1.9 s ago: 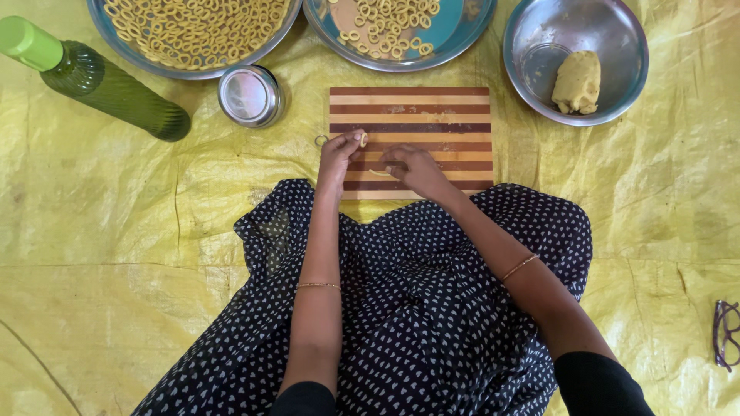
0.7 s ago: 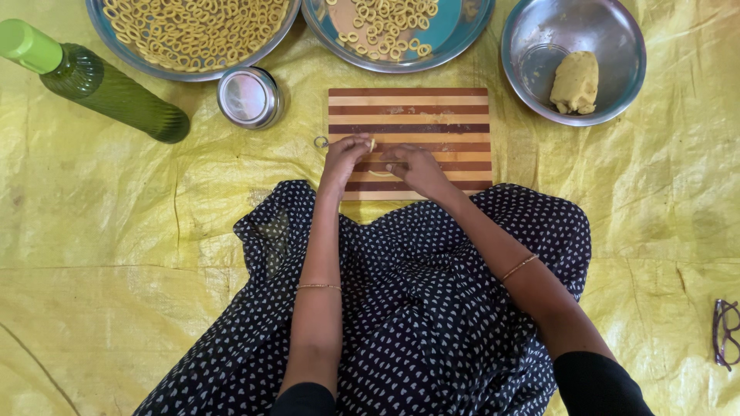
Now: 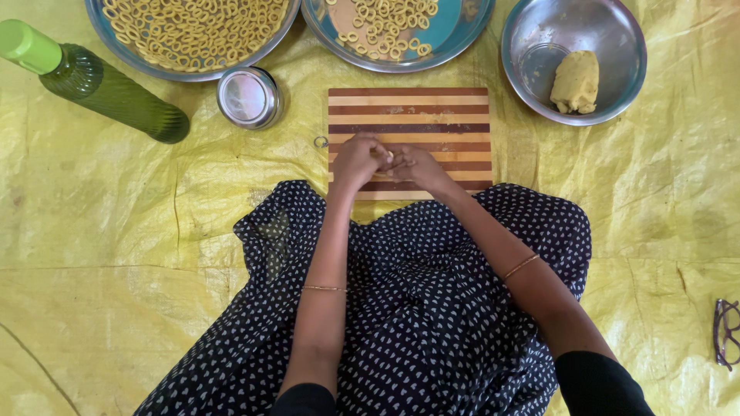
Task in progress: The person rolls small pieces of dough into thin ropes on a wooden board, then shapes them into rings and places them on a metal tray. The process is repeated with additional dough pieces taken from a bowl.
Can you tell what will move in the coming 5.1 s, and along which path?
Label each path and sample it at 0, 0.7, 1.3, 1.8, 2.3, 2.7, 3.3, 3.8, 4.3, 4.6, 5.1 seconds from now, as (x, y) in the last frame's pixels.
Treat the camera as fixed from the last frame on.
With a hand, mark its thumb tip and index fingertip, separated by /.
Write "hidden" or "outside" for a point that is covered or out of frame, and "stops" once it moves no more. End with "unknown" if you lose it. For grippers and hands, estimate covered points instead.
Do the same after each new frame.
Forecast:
small yellow dough ring: (390, 156) (427, 65) (434, 38) stops
short thin dough rope: (382, 173) (382, 173) (394, 174) (401, 150) (400, 148) (402, 149) (398, 154) (402, 154) (411, 152) (404, 170) (404, 167)
left hand: (389, 159)/(385, 160) (364, 144)/(358, 145) (386, 174)/(389, 162) (391, 166)/(394, 166) (380, 165)/(387, 162) (383, 164)/(387, 160) (391, 158)/(393, 153) (395, 159)/(399, 151) (377, 153)/(382, 151) (371, 151)/(376, 149) (369, 147)/(375, 148)
right hand: (390, 174)/(381, 150) (441, 89)/(434, 80) (406, 175)/(402, 171) (417, 148)/(408, 142) (415, 146)/(408, 139) (420, 148)/(410, 137) (404, 165)/(403, 153) (406, 162)/(409, 151) (409, 157)/(402, 154) (405, 172)/(396, 169) (404, 170)/(398, 166)

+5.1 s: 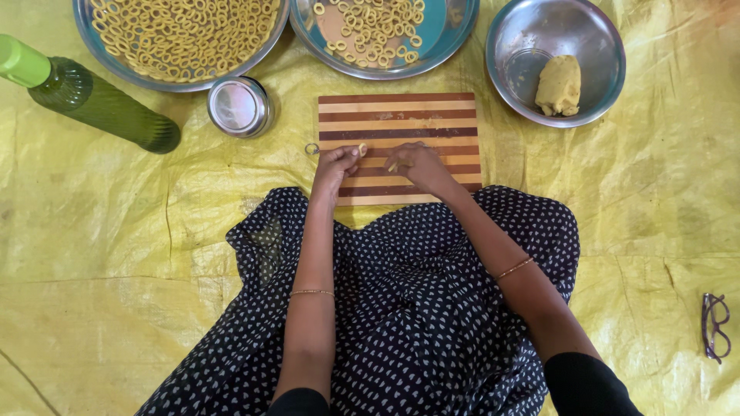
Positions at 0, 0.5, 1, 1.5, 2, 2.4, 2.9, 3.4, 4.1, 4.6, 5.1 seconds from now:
small yellow dough ring: (362, 149) (360, 151) (388, 160) (398, 155) hidden hidden hidden hidden hidden hidden hidden
yellow dough piece: hidden hidden hidden hidden hidden hidden hidden hidden hidden (440, 146) (423, 160)
left hand: (358, 149)/(364, 150) (361, 149)/(364, 152) (386, 160)/(383, 162) (394, 158)/(388, 155) (363, 188)/(342, 138) (363, 186)/(342, 140) (358, 184)/(340, 137) (357, 189)/(337, 142) stops
right hand: (393, 171)/(388, 167) (401, 164)/(391, 155) (386, 176)/(378, 158) (393, 167)/(386, 151) (409, 200)/(399, 204) (415, 153)/(407, 143) (411, 163)/(407, 158) (557, 109)/(579, 96) (563, 107)/(576, 108) (452, 147)/(442, 137) (410, 185)/(405, 185)

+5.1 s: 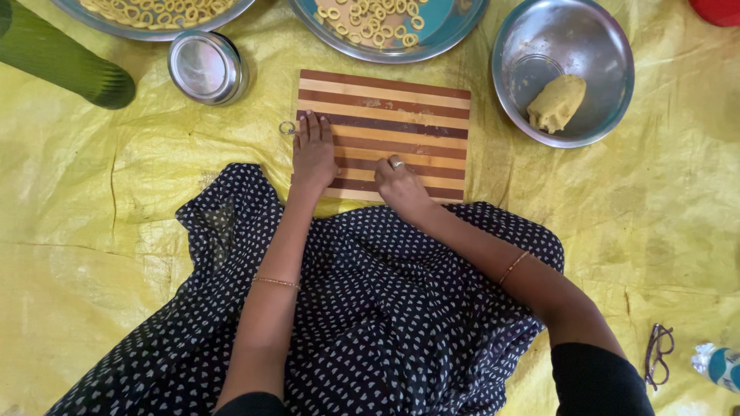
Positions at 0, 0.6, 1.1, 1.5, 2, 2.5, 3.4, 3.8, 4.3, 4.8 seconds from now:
yellow dough piece: (410, 154) (387, 166) (394, 151) (401, 137) (392, 150) (377, 188) (387, 187) (404, 134) (400, 151) (397, 162)
left hand: (337, 169)/(320, 117) (335, 168)/(320, 118) (329, 165)/(321, 119) (326, 157)/(320, 119) (337, 167)/(325, 117) (331, 160)/(324, 118) (335, 167)/(323, 122) (334, 169)/(322, 122) (330, 168)/(322, 125) (343, 176)/(325, 125)
right hand: (390, 177)/(386, 176) (393, 155)/(384, 154) (353, 191)/(364, 156) (385, 125)/(417, 94) (375, 134)/(406, 106) (336, 215)/(358, 177) (343, 193)/(368, 162) (390, 116)/(422, 92) (377, 141)/(401, 112) (369, 143)/(394, 116)

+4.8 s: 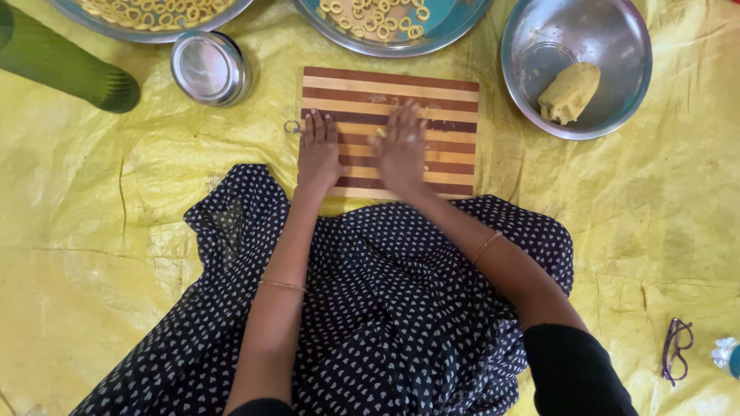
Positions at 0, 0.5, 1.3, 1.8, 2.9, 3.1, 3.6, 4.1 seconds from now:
yellow dough piece: (400, 150) (422, 129) (390, 151) (415, 121) (399, 141) (393, 158) (398, 145) (393, 160)
left hand: (347, 166)/(326, 115) (342, 165)/(325, 114) (416, 168)/(414, 127) (473, 88)/(457, 41) (451, 151)/(438, 108) (428, 173)/(420, 135) (423, 101)/(404, 60) (406, 138)/(388, 99)
right hand: (371, 132)/(397, 103) (408, 95)/(434, 65) (462, 75)/(470, 65) (518, 31)/(534, 8) (531, 20)/(539, 9) (525, 24)/(534, 11) (520, 24)/(527, 13) (514, 26)/(519, 17)

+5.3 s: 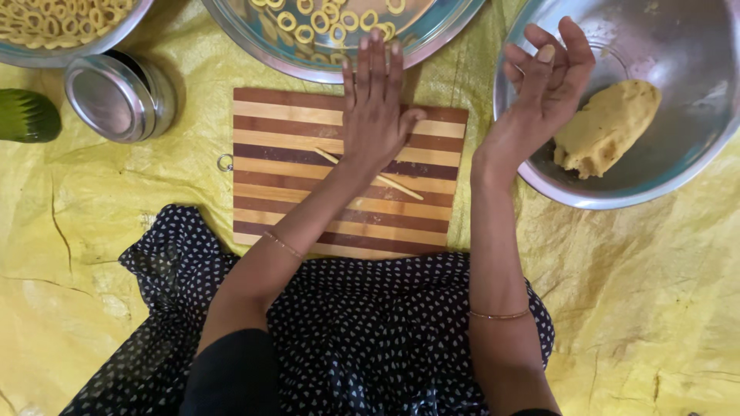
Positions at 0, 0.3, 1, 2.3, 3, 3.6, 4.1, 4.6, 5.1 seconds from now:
yellow dough piece: (370, 173) (353, 209) (371, 152) (357, 205) (374, 161) (368, 208) (372, 174) (359, 210) (362, 186)
left hand: (429, 108)/(397, 36) (399, 189)/(376, 132) (451, 103)/(420, 43) (354, 185)/(331, 130) (438, 108)/(409, 48) (449, 226)/(436, 170) (472, 145)/(451, 84) (365, 178)/(320, 132) (377, 115)/(332, 63)

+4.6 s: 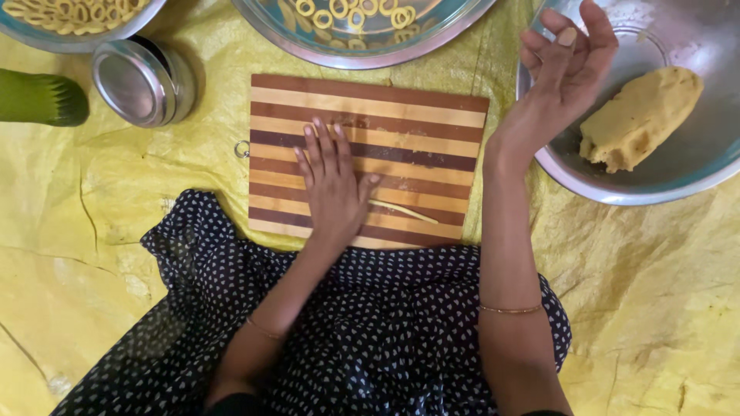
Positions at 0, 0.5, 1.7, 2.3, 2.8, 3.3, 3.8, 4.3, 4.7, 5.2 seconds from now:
yellow dough piece: (370, 201) (373, 177) (364, 196) (374, 164) (368, 210) (377, 157) (370, 204) (380, 154) (375, 192) (379, 156)
left hand: (377, 169)/(334, 122) (390, 106)/(347, 53) (335, 154)/(293, 116) (452, 104)/(418, 50) (417, 214)/(390, 168) (442, 100)/(411, 48) (435, 214)/(412, 162) (501, 106)/(486, 41) (449, 209)/(432, 145) (422, 99)/(389, 38)

